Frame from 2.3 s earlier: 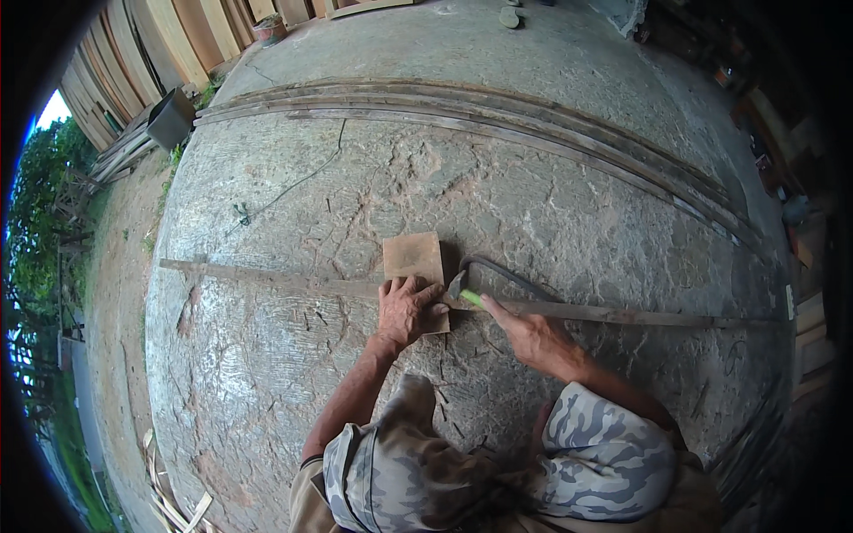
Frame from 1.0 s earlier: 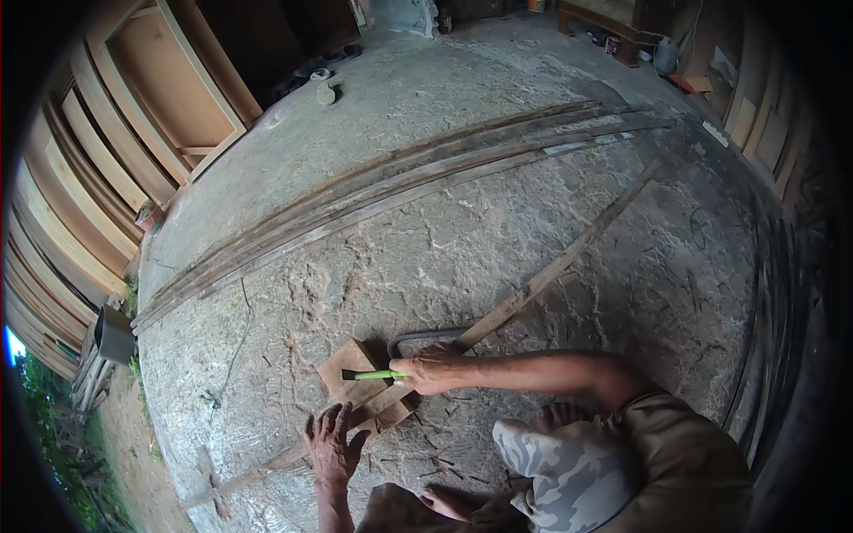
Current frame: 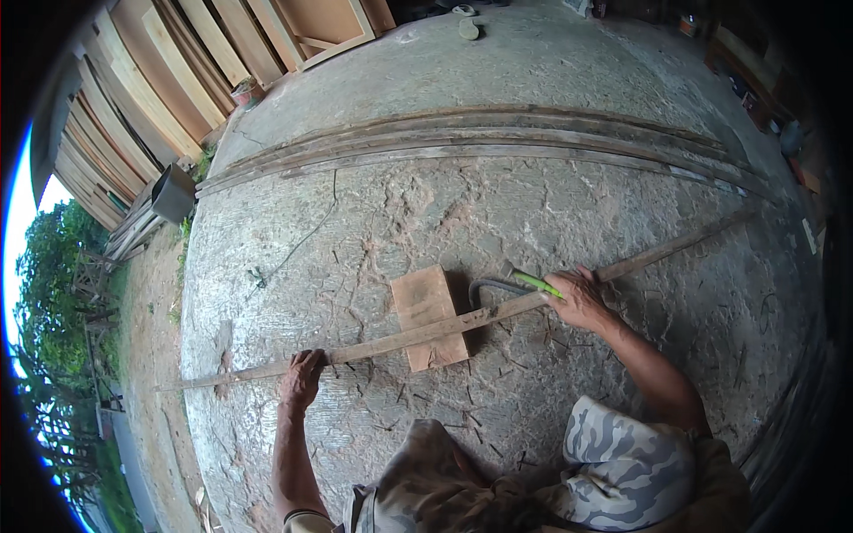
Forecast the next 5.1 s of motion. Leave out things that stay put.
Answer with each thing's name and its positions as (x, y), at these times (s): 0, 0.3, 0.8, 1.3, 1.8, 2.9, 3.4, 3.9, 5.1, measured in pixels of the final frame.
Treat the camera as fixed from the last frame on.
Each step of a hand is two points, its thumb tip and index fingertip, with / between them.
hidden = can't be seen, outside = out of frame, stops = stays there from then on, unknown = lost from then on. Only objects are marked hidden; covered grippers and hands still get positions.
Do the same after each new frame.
green-handled hammer: (538, 284) (537, 280) (499, 302) (473, 322) (476, 318) (485, 334) (549, 289) (504, 302) (457, 277)
long weathered wooden slat: (460, 322) (455, 324) (452, 326) (438, 327) (441, 325) (458, 318) (416, 333) (395, 346) (396, 350)
left hand: (322, 366)/(320, 353) (427, 351)/(420, 322) (446, 340)/(442, 321) (444, 338)/(445, 313) (439, 337)/(446, 312) (441, 337)/(436, 317) (323, 368)/(322, 360) (427, 353)/(413, 325) (448, 345)/(436, 326)
right hand: (545, 297)/(548, 288) (545, 294)/(547, 283) (525, 319)/(511, 290) (525, 336)/(482, 314) (529, 338)/(486, 308) (517, 357)/(497, 325) (566, 320)/(558, 281) (529, 322)/(513, 290) (497, 302)/(472, 269)

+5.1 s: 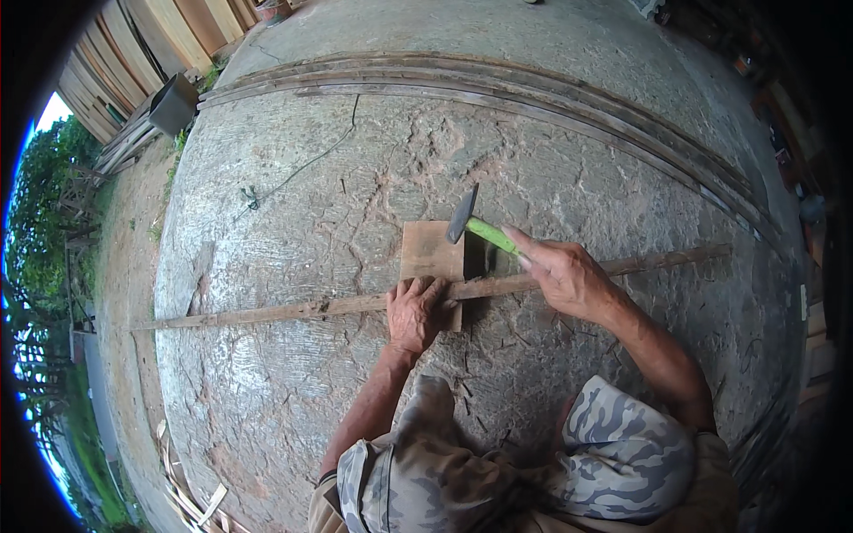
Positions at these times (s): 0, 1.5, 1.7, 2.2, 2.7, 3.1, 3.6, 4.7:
green-handled hammer: (489, 235) (546, 316) (569, 289) (559, 286) (508, 284) (484, 276) (473, 274) (480, 283)
long weathered wooden slat: (396, 300) (419, 280) (377, 293) (365, 300) stops
left hand: (453, 304)/(444, 281) (354, 303)/(351, 287) (308, 314)/(303, 303) (361, 313)/(351, 281) (442, 304)/(437, 280) (441, 303)/(437, 280) (442, 302)/(441, 278) (440, 303)/(444, 274)
right hand: (526, 272)/(508, 229) (545, 344)/(537, 304) (567, 323)/(564, 279) (577, 319)/(568, 279) (539, 307)/(521, 266) (529, 294)/(497, 263) (532, 298)/(494, 264) (541, 297)/(501, 267)

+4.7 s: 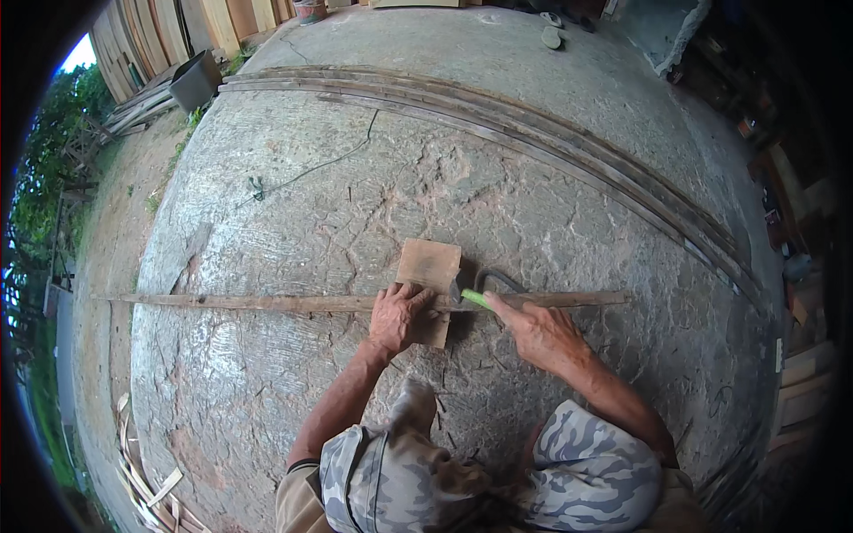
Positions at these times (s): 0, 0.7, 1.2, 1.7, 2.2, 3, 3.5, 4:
green-handled hammer: (475, 297) (482, 296) (498, 366) (515, 370) stops
hooked steel crowbar: (516, 285) (516, 285) (516, 285) (531, 310) (506, 300) (503, 389) (477, 325) (485, 304)
long weathered wooden slat: (360, 304) (362, 302) (372, 292) (362, 283) stops
left hand: (426, 319)/(433, 291) (428, 312)/(433, 285) (428, 290)/(427, 277) (431, 267)/(420, 267) (435, 268)/(424, 271) (460, 286)/(454, 279) (420, 283)/(414, 275) (420, 278)/(414, 273)
right hand: (524, 322)/(491, 290) (516, 320)/(488, 287) (517, 382)/(506, 359) (565, 346)/(556, 319) (593, 311)/(582, 299) (529, 403)/(523, 390) (544, 356)/(515, 334) (540, 346)/(515, 316)

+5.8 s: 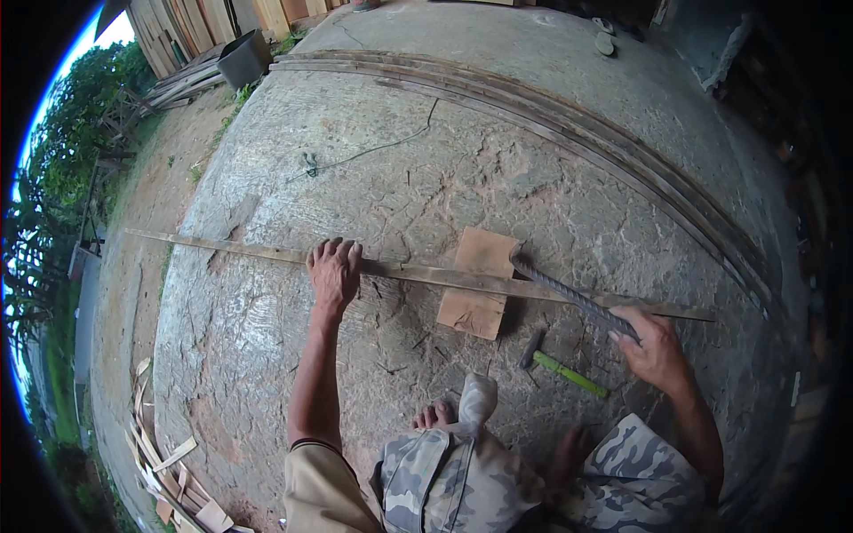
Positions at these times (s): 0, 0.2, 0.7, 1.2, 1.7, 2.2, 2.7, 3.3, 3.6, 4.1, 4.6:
hooked steel crowbar: (573, 294) (551, 277) (536, 296) (522, 287) (531, 276) (603, 310) (579, 280) (567, 283) (544, 263) (599, 318) hidden
long weathered wooden slat: (407, 272) (408, 286) (409, 284) (417, 285) (422, 287) (455, 292) (446, 302) (450, 287) (450, 289) stops
left hand: (377, 257)/(370, 249) (387, 245)/(373, 253) (414, 264)/(398, 280) (451, 272)/(436, 289) (450, 272)/(437, 290) (453, 267)/(440, 283) (575, 353)/(593, 336) (436, 269)/(421, 275) (448, 276)/(435, 278) (485, 307)/(484, 286) (484, 308)/(482, 287)
right hand: (619, 336)/(615, 308) (630, 303)/(607, 283) (600, 283)/(595, 278) (538, 255)/(536, 252) (582, 256)/(579, 255) (653, 327)/(649, 319) (641, 307)/(640, 292) (603, 294)/(608, 287) (583, 294)/(574, 289) (642, 317)/(642, 317) (578, 296)/(579, 295)

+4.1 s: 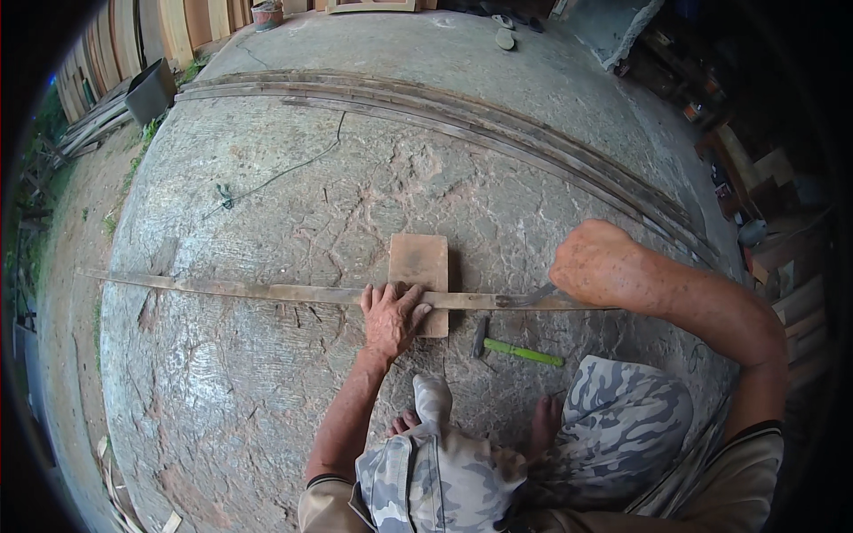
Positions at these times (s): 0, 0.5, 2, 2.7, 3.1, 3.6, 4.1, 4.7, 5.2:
hooked steel crowbar: (544, 292) hidden (500, 250) (486, 281) (495, 278) (505, 275) (525, 265) (524, 278) (524, 278)
long weathered wooden slat: (384, 297) (382, 300) (376, 295) (413, 290) (416, 293) (431, 292) (477, 303) (565, 251) (804, 199)
left hand: (426, 308)/(420, 288) (426, 309)/(418, 289) (383, 295)/(391, 301) (376, 277)/(360, 266) (384, 287)/(366, 287) (382, 290)/(365, 291) (356, 316)/(343, 296) (384, 213)/(364, 201) (427, 264)/(404, 229)
right hand: (584, 281)/(584, 281) (520, 275)/(520, 275) (542, 287)/(554, 289) (537, 268)/(535, 268) (454, 250)/(453, 248) (545, 284)/(540, 275) (529, 285)/(531, 271) (564, 262)/(550, 236) (802, 267)/(812, 257)

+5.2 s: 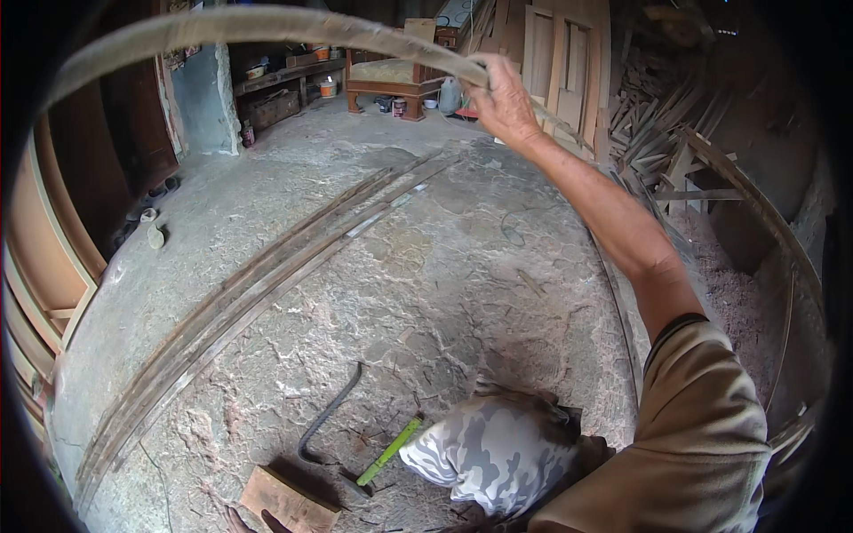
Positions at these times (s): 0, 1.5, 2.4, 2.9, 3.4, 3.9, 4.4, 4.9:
reddish-brown wooden slat: hidden (249, 317) (238, 361) (272, 412) (322, 462) (387, 420) (392, 395) (390, 396)
left hand: (264, 508)/(230, 508) (277, 482)/(251, 483) (273, 476)/(248, 479) (241, 511)/(238, 509) outside (295, 517)/(313, 511) (366, 459)/(379, 456) (365, 497)/(381, 499)
right hand: (471, 85)/(468, 63) (284, 325)/(268, 318) (278, 344)/(262, 330) (392, 361)/(385, 352) (459, 334)/(441, 322) (481, 264)/(472, 259) (338, 419)/(323, 418) (407, 449)/(388, 454)

